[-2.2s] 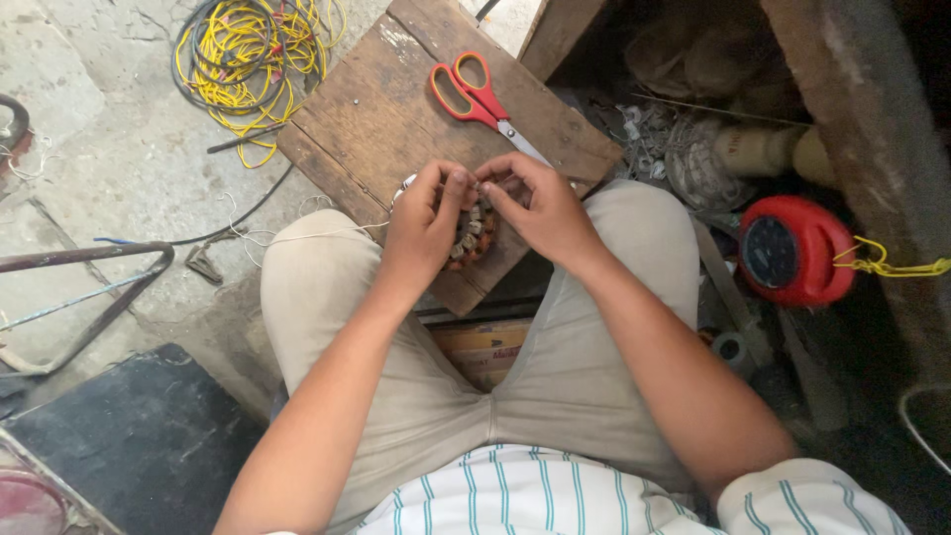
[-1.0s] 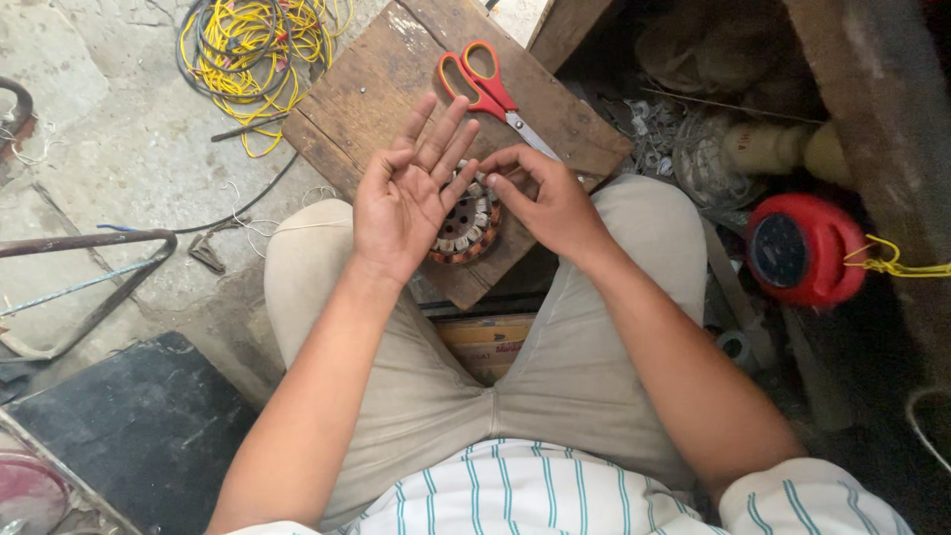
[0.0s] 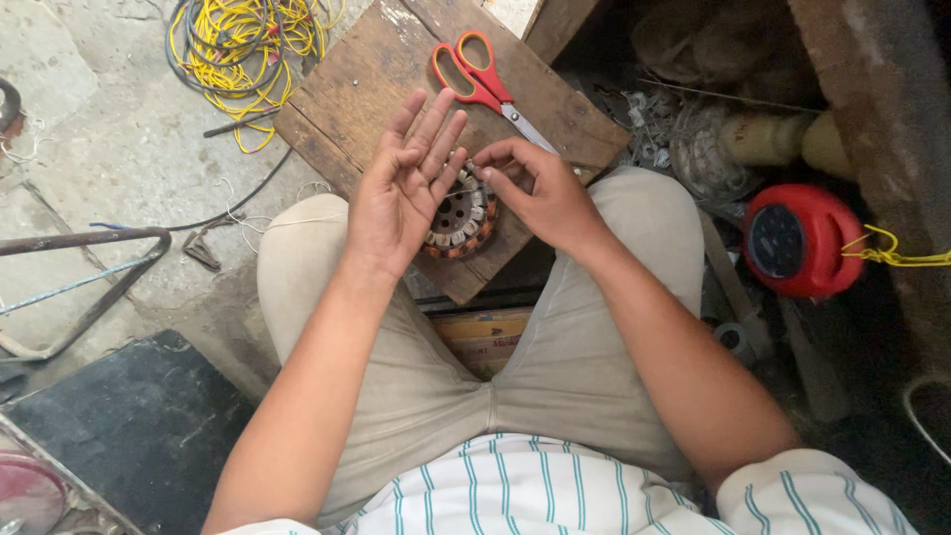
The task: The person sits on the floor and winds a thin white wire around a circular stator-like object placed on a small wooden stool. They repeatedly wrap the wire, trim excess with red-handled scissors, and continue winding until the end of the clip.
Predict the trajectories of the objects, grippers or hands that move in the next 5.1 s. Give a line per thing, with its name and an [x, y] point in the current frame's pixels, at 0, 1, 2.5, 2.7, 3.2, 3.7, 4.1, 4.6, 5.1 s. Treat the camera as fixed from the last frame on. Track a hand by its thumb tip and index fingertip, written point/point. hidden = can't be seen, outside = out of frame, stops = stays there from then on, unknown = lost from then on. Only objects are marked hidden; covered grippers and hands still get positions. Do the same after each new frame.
round stator with copper windings: [449, 210] [451, 210] [445, 193] [443, 190] [451, 199] [448, 206] [449, 202] [443, 194] [439, 194]
left hand: [412, 146]/[419, 90] [435, 161]/[426, 95] [490, 210]/[497, 180] [486, 203]/[485, 193] [466, 176]/[449, 163] [471, 186]/[459, 172] [470, 187]/[459, 172] [482, 212]/[483, 200] [482, 188]/[469, 182]
right hand: [483, 175]/[477, 161] [493, 177]/[481, 147] [501, 172]/[490, 144] [498, 171]/[489, 145] [495, 193]/[499, 180] [493, 196]/[504, 190] [483, 193]/[499, 186] [511, 151]/[516, 148] [503, 165]/[503, 157]

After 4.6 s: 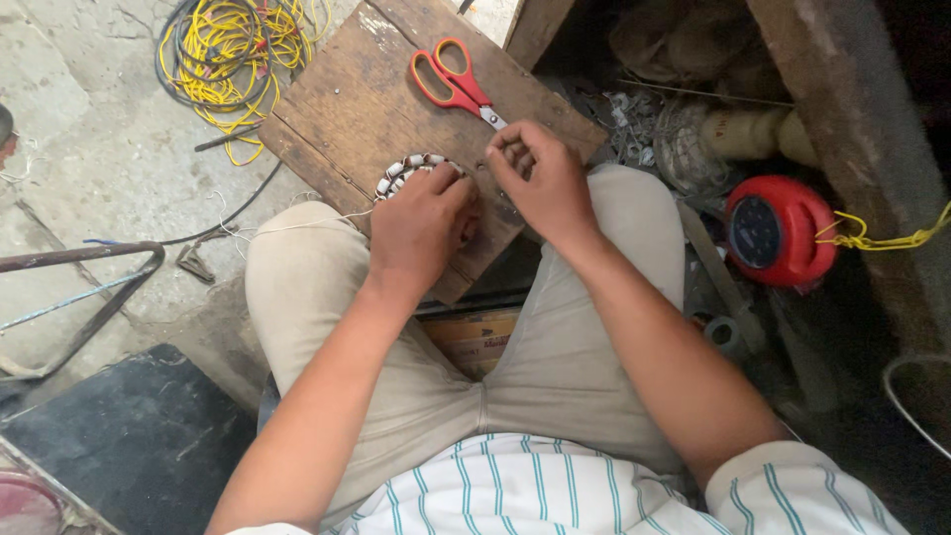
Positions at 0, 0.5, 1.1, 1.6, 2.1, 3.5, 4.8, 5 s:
left hand: [465, 213]/[465, 201] [465, 189]/[451, 183] [450, 170]/[440, 162] [455, 177]/[451, 152] stops
right hand: [491, 151]/[497, 148] [484, 165]/[484, 157] [478, 190]/[478, 173] stops

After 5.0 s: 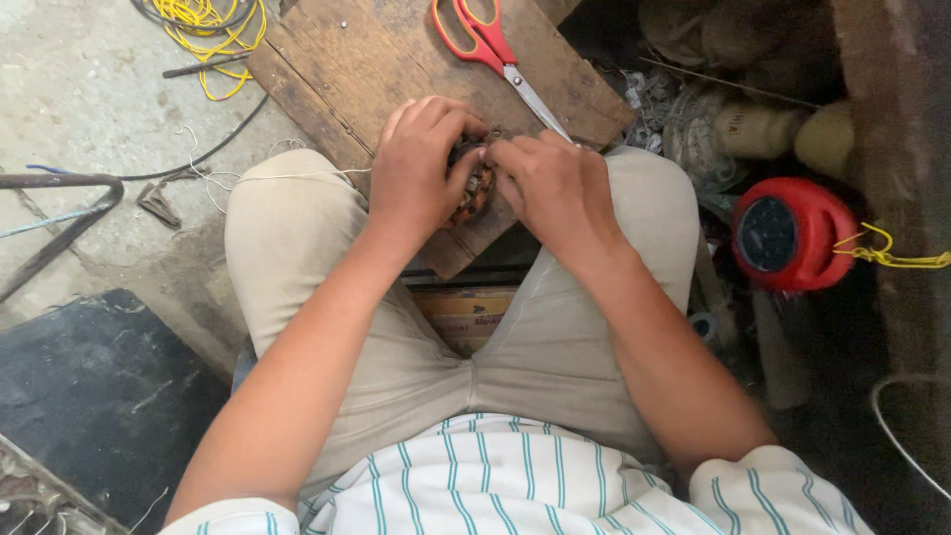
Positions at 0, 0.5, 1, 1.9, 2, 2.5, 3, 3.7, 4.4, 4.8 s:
left hand: [480, 153]/[477, 133] [480, 149]/[481, 134] [479, 154]/[481, 134] [452, 139]/[455, 57] [449, 139]/[455, 61] [454, 143]/[461, 64] [457, 136]/[461, 63] [458, 139]/[462, 65] [445, 118]/[456, 66] [440, 119]/[454, 68]
right hand: [502, 173]/[501, 163] [499, 170]/[505, 159] [490, 163]/[503, 161] [501, 166]/[504, 140] [502, 169]/[506, 138] [486, 169]/[501, 118] [482, 172]/[503, 99] [487, 167]/[500, 101] [487, 167]/[496, 108] [495, 179]/[495, 112]

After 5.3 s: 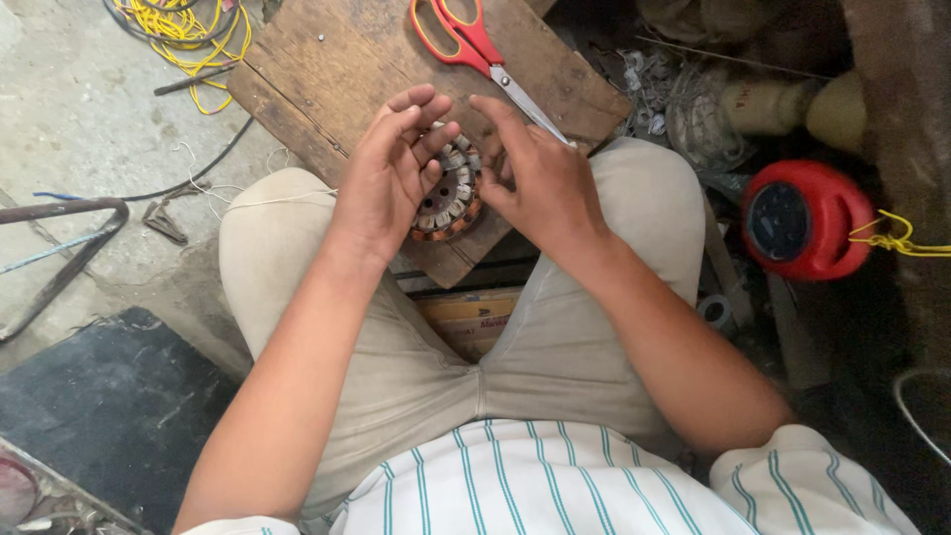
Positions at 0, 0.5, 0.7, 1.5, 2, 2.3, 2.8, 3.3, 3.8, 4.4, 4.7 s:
round stator with copper windings: [441, 189] [439, 188] [441, 190] [454, 194] [444, 174] [443, 174] [444, 181] [444, 179] [446, 170] [432, 149] [427, 146]
left hand: [408, 113]/[427, 90] [405, 113]/[424, 98] [421, 117]/[438, 106] [448, 144]/[460, 113] [475, 155]/[477, 134] [477, 157]/[474, 133] [457, 151]/[461, 95] [448, 164]/[458, 105] [442, 165]/[452, 106] [438, 196]/[460, 118] [434, 201]/[454, 121]
right hand: [486, 177]/[476, 101] [486, 179]/[476, 96] [486, 181]/[473, 100] [506, 175]/[498, 113] [498, 176]/[497, 113] [492, 174]/[495, 104] [481, 179]/[495, 96] [506, 134]/[507, 94] [493, 153]/[482, 102] [500, 191]/[480, 158] [503, 205]/[484, 171]

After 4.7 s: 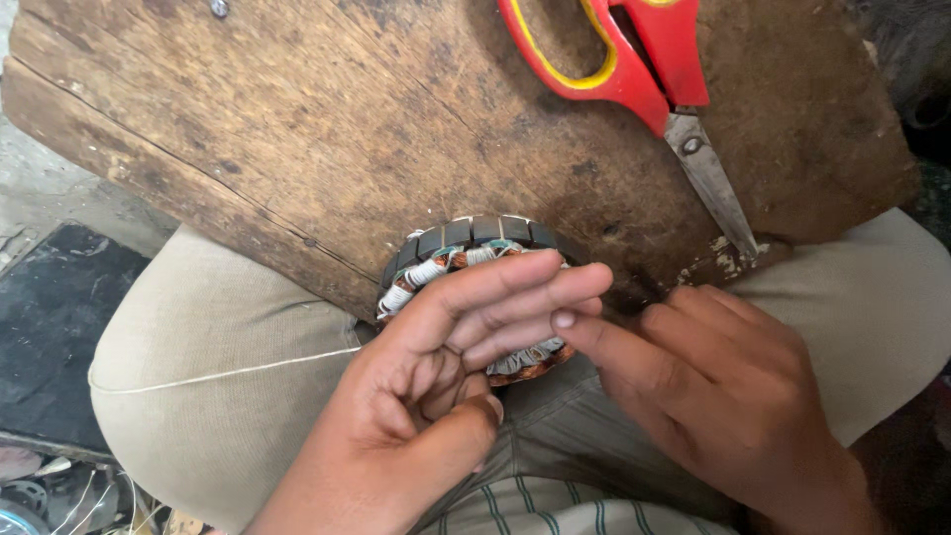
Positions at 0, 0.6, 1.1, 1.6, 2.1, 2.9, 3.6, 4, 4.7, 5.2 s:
round stator with copper windings: [483, 299] [491, 296] [469, 368] [467, 446] [485, 403] [462, 352] [480, 379] [476, 405] [433, 337] [478, 411]
left hand: [480, 421]/[552, 259] [479, 412]/[551, 247] [480, 435]/[557, 223] [494, 444]/[538, 246] [456, 362]/[498, 223] [533, 381]/[546, 355] [536, 383]/[553, 356] [546, 424]/[566, 416] [548, 338]/[528, 316] [472, 385]/[474, 371]
right hand: [601, 360]/[583, 320] [595, 352]/[587, 309] [552, 390]/[495, 353] [519, 428]/[544, 396] [572, 385]/[594, 341] [558, 337]/[583, 313] [565, 338]/[588, 328] [650, 303]/[674, 300] [620, 307]/[641, 282] [590, 407]/[611, 375]

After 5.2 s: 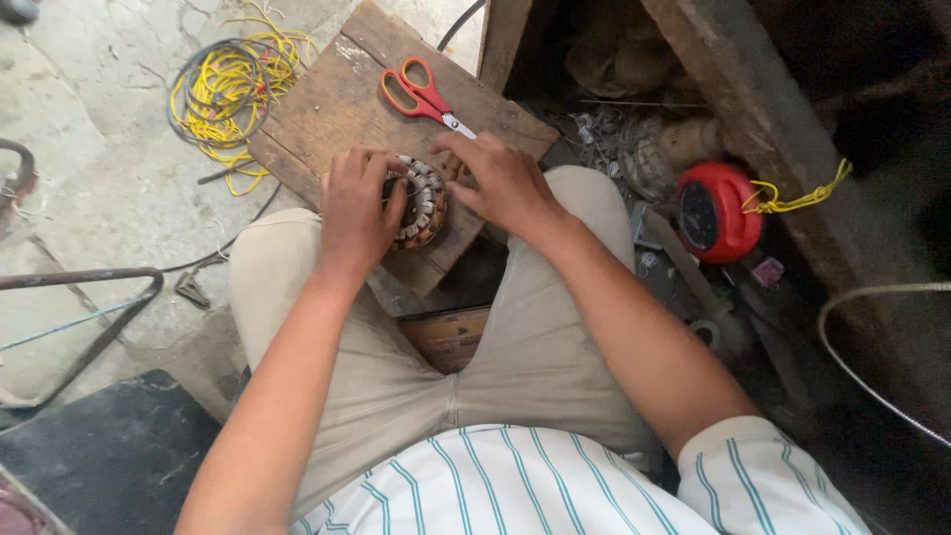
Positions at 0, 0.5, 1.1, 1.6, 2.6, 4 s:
round stator with copper windings: [407, 202] [398, 187] stops
left hand: [402, 190]/[398, 168] [435, 209]/[407, 135] [448, 225]/[406, 131] stops
right hand: [452, 186]/[441, 146] [446, 183]/[425, 133] [452, 186]/[423, 113] [449, 180]/[421, 109] [447, 179]/[423, 87] [450, 178]/[442, 101]

